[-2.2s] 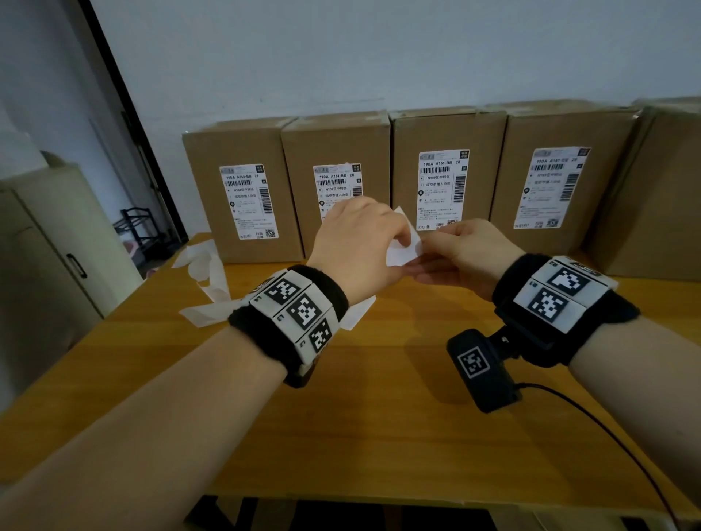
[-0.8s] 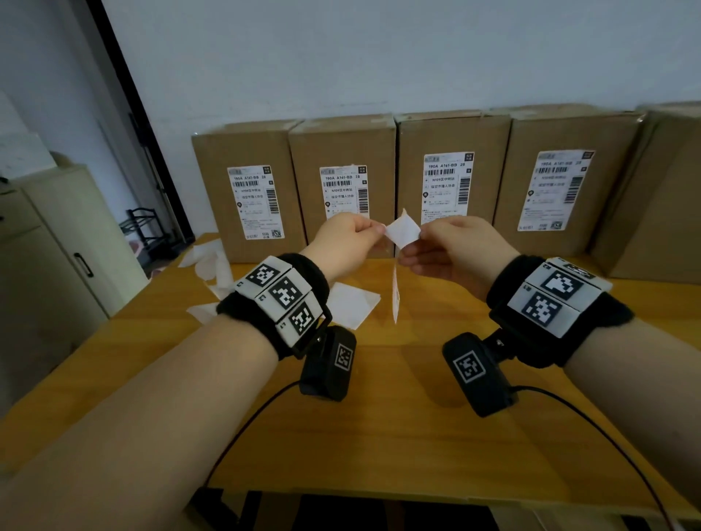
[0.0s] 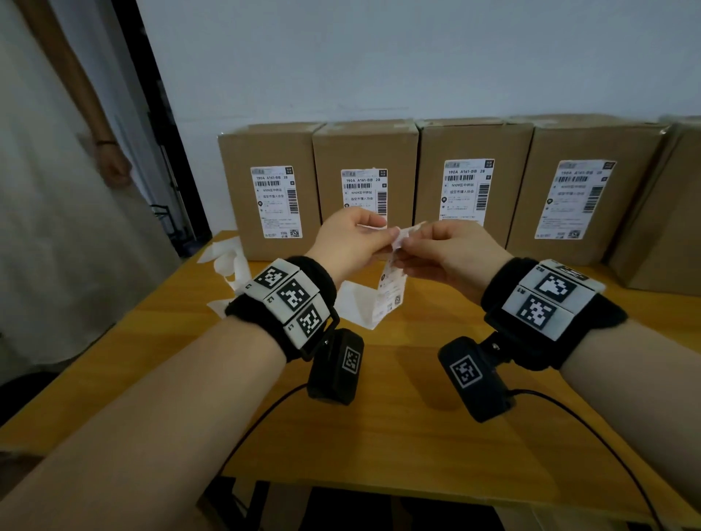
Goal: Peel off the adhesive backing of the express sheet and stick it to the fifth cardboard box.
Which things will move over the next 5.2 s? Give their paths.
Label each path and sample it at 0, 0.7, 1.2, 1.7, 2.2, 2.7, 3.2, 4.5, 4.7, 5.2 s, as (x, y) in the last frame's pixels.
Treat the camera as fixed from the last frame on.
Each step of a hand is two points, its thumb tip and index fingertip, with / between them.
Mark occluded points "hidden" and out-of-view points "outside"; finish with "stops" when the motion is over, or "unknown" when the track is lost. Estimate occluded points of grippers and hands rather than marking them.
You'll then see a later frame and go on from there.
white printed shipping label: (391, 282) (323, 244) (316, 244) (323, 257) (335, 265) (431, 258) (594, 214) outside outside outside
white label backing paper: (399, 240) (278, 253) (257, 264) (242, 285) (272, 285) (272, 285) (272, 285) hidden hidden hidden
brown cardboard box: (670, 214) (670, 214) (670, 214) (670, 214) (670, 214) (670, 214) (670, 214) (682, 222) stops
left hand: (397, 227)/(388, 224) (246, 249)/(266, 246) (217, 269)/(220, 267) (219, 276)/(222, 269) (335, 242)/(326, 241) (440, 215)/(425, 217) (582, 191)/(564, 203) outside outside outside
right hand: (400, 242)/(400, 247) (353, 246)/(351, 246) (365, 231)/(355, 230) (363, 220)/(354, 220) (364, 215)/(361, 218) (465, 198)/(460, 202) (683, 166)/(666, 172) outside outside outside

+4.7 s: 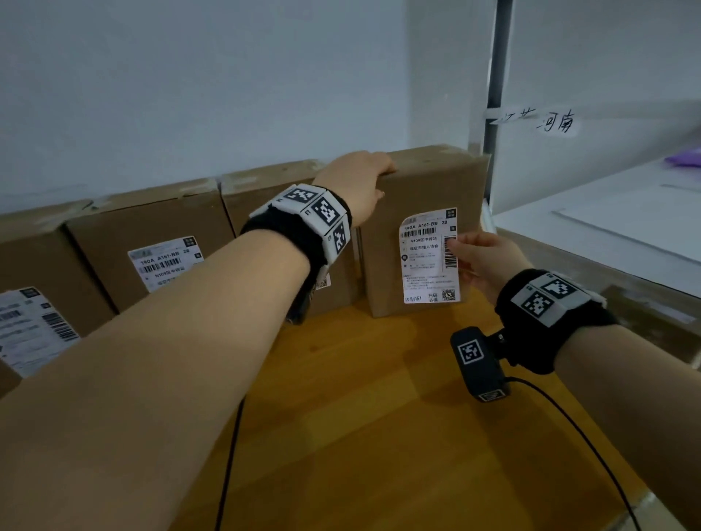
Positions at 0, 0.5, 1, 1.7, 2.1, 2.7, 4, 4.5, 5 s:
white printed shipping label: (429, 257) (426, 253) (426, 252) (426, 250) (424, 250) (420, 254) (423, 244) stops
left hand: (383, 185)/(392, 162) (402, 222)/(395, 169) (408, 214)/(394, 173) (402, 210)/(392, 173) (403, 210)/(392, 177) (401, 208)/(392, 177) (405, 221)/(392, 179) (405, 222)/(393, 180) (400, 218)/(392, 175)
right hand: (446, 244)/(447, 247) (440, 240)/(444, 243) (440, 236)/(443, 239) (441, 233)/(444, 236) (435, 229)/(446, 235) (419, 215)/(409, 213) (439, 283)/(435, 282) (428, 246)/(427, 246) (397, 290)/(392, 288)

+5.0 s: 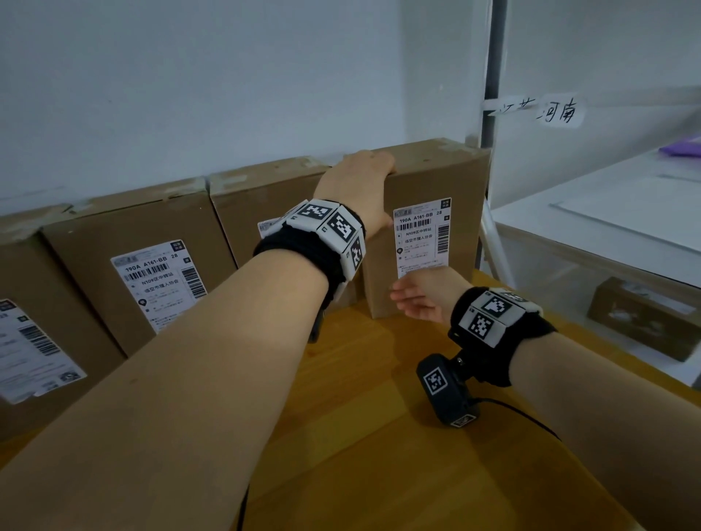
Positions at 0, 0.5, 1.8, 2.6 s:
white printed shipping label: (423, 240) (423, 242) (380, 237) (379, 226)
brown cardboard box: (424, 224) (422, 225) (383, 210) (375, 208)
left hand: (399, 216)/(390, 171) (394, 205)/(395, 167) (304, 209)/(304, 172) (150, 242)/(119, 187)
right hand: (397, 290)/(392, 289) (425, 235)/(450, 222) (361, 192)/(387, 147) (255, 243)/(245, 171)

